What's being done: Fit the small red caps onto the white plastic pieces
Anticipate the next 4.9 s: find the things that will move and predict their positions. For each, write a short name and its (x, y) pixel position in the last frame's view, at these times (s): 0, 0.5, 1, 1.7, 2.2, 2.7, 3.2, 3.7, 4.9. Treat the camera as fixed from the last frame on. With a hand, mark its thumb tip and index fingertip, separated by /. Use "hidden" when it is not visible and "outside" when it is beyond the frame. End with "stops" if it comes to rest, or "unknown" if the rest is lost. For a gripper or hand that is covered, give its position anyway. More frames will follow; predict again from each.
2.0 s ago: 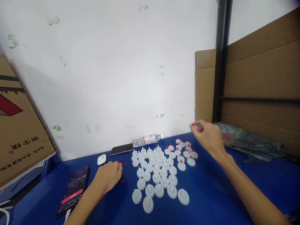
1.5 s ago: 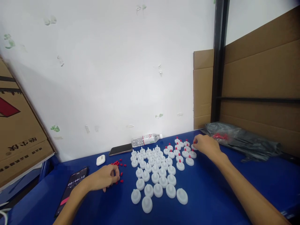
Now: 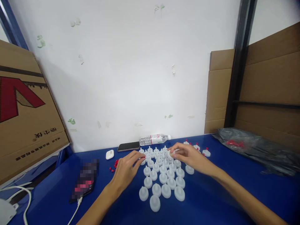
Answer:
white plastic piece: (172, 154) (163, 165) (162, 167) (161, 169) (158, 179) (159, 178) (159, 177) (185, 148) (195, 181)
white plastic piece: (180, 182) (180, 182) (180, 182) (180, 182) (180, 182) (180, 182) (180, 182) (180, 182) (179, 172)
small red cap: (143, 159) (158, 167) (159, 171) (161, 177) (161, 192) (160, 191) (159, 189) (186, 141) (194, 176)
left hand: (144, 158)/(146, 158) (154, 170)/(157, 167) (156, 175)/(161, 173) (162, 182)/(161, 161) (161, 195)/(161, 177) (163, 195)/(163, 180) (161, 195)/(162, 177) (131, 158)/(132, 162) (132, 164)/(132, 165)
right hand: (174, 155)/(173, 155) (166, 166)/(162, 165) (165, 170)/(160, 169) (168, 172)/(159, 173) (164, 186)/(158, 185) (165, 184)/(158, 184) (165, 186)/(157, 185) (184, 143)/(186, 143) (177, 169)/(177, 170)

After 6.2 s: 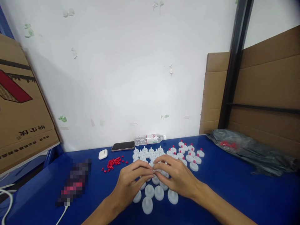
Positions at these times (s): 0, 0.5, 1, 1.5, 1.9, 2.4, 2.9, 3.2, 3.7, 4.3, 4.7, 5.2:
white plastic piece: (158, 170) (158, 170) (156, 168) (154, 171) (153, 173) (175, 158) (174, 178) (174, 185) stops
white plastic piece: (174, 174) (174, 174) (174, 174) (174, 174) (174, 174) (174, 174) (174, 174) (174, 174) (172, 166) (162, 174) (162, 173) (159, 170)
small red cap: hidden hidden (153, 172) (154, 181) (153, 182) (170, 156) (172, 171) (174, 179) stops
small red cap: hidden hidden hidden hidden hidden (123, 178) (122, 180) (125, 167) (142, 165) (146, 169) (149, 172) (154, 176)
left hand: (152, 175)/(156, 176) (154, 175)/(156, 177) (154, 174)/(154, 167) (159, 184)/(157, 165) (157, 187)/(155, 172) (128, 161)/(117, 168) (123, 183)/(122, 181) (129, 168)/(126, 168) (142, 166)/(144, 165) (151, 179)/(157, 177) stops
right hand: (158, 172)/(154, 170) (158, 171)/(154, 171) (158, 172)/(154, 171) (157, 174)/(153, 176) (156, 177)/(151, 178) (171, 159)/(170, 159) (173, 175)/(174, 177) (172, 165)/(174, 168) (172, 163)/(172, 163) (159, 174)/(155, 173) (160, 174)/(157, 173) (160, 174)/(157, 175)

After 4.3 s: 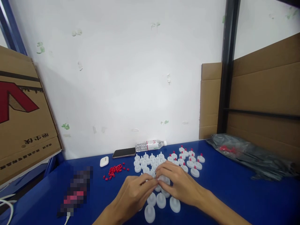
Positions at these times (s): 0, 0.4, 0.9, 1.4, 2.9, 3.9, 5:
white plastic piece: (163, 180) (163, 179) (161, 176) (158, 182) (169, 166) (176, 181) (176, 181)
white plastic piece: hidden hidden hidden hidden hidden (174, 170) (159, 174)
small red cap: (148, 175) (151, 178) (156, 183) (157, 192) (163, 168) (176, 176) (176, 176)
left hand: (153, 185)/(159, 183) (152, 183)/(157, 181) (153, 183)/(158, 183) (156, 197)/(157, 172) (135, 162)/(138, 162) (128, 168)/(128, 170) (140, 174)/(152, 167)
right hand: (161, 181)/(157, 179) (161, 180)/(158, 179) (161, 180)/(159, 181) (162, 187)/(157, 190) (166, 166)/(163, 168) (173, 167)/(174, 170) (160, 179)/(157, 177)

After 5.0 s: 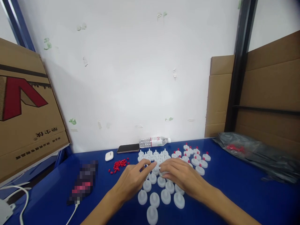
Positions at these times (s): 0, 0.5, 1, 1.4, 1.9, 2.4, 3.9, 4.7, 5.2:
white plastic piece: (163, 171) (163, 172) (160, 169) (163, 172) (162, 176) (163, 175) (179, 164) (179, 168) (179, 168)
white plastic piece: (179, 200) (179, 200) (179, 200) (179, 200) (179, 200) (179, 200) (179, 200) (178, 199) (168, 166)
small red cap: hidden hidden hidden (158, 170) (157, 174) (158, 177) (176, 160) (179, 163) (179, 163)
small red cap: hidden hidden hidden hidden hidden hidden (126, 162) (132, 154) (152, 168)
left hand: (144, 170)/(156, 164) (149, 173)/(158, 170) (156, 174)/(162, 175) (156, 172)/(161, 170) (155, 175)/(159, 179) (159, 174)/(160, 184) (129, 162)/(128, 165) (132, 155)/(132, 155) (150, 170)/(153, 166)
right hand: (164, 176)/(161, 173) (164, 180)/(165, 177) (166, 176)/(159, 174) (164, 178)/(163, 169) (164, 184)/(162, 176) (165, 183)/(160, 176) (177, 161)/(176, 162) (180, 202)/(177, 201) (169, 166)/(168, 165)

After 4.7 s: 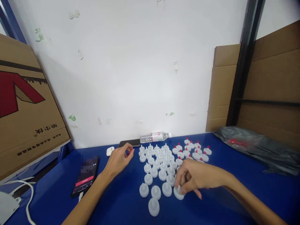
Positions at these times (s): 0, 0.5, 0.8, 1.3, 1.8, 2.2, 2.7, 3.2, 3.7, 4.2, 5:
white plastic piece: (179, 192) (168, 160) (164, 166) (165, 165) (163, 166) (162, 169) (170, 151) (194, 153) (199, 170) hidden hidden
white plastic piece: hidden hidden hidden hidden hidden hidden hidden (173, 165) (173, 165) (173, 164) (172, 157)
small red cap: (133, 149) (153, 162) (159, 167) (157, 166) (156, 166) (155, 169) (165, 152) (189, 147) hidden hidden hidden
left hand: (133, 150)/(132, 150) (151, 164)/(153, 160) (156, 172)/(159, 168) (157, 173)/(161, 170) (155, 169)/(158, 164) (152, 171)/(157, 172) (141, 155)/(144, 153) (130, 152)/(131, 155) (127, 152)/(127, 156) (125, 157)/(127, 160) (134, 158)/(135, 159)
right hand: (181, 194)/(178, 194) (170, 160)/(169, 160) (165, 169)/(161, 169) (164, 169)/(161, 167) (164, 172)/(160, 163) (162, 178)/(158, 167) (173, 156)/(165, 152) (185, 152)/(190, 153) (193, 165)/(192, 163) (174, 162)/(168, 166) (175, 157)/(169, 158)

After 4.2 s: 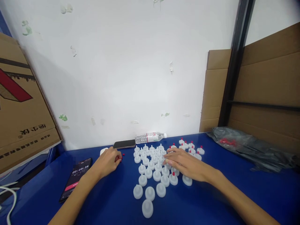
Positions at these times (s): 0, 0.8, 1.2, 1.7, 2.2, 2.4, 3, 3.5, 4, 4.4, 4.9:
white plastic piece: (168, 164) (167, 157) (167, 155) (158, 165) (158, 165) (157, 165) (158, 167) (158, 167) (167, 155) (168, 156) (168, 160)
small red cap: hidden (130, 158) (145, 161) (148, 164) (150, 166) (150, 167) (150, 167) (151, 167) (162, 153) (165, 150) (166, 155)
left hand: (120, 159)/(121, 161) (129, 159)/(130, 160) (143, 162)/(146, 161) (149, 168)/(153, 165) (148, 169)/(151, 164) (148, 168)/(151, 165) (150, 168)/(151, 168) (148, 168)/(150, 171) (120, 146)/(122, 146) (123, 152)/(124, 150) (124, 154)/(125, 156)
right hand: (169, 162)/(163, 166) (170, 158)/(164, 158) (168, 157)/(163, 156) (162, 172)/(156, 165) (160, 171)/(169, 175) (161, 172)/(169, 175) (163, 172)/(170, 181) (164, 172)/(166, 181) (171, 161)/(168, 160) (174, 156)/(166, 159) (174, 163)/(164, 162)

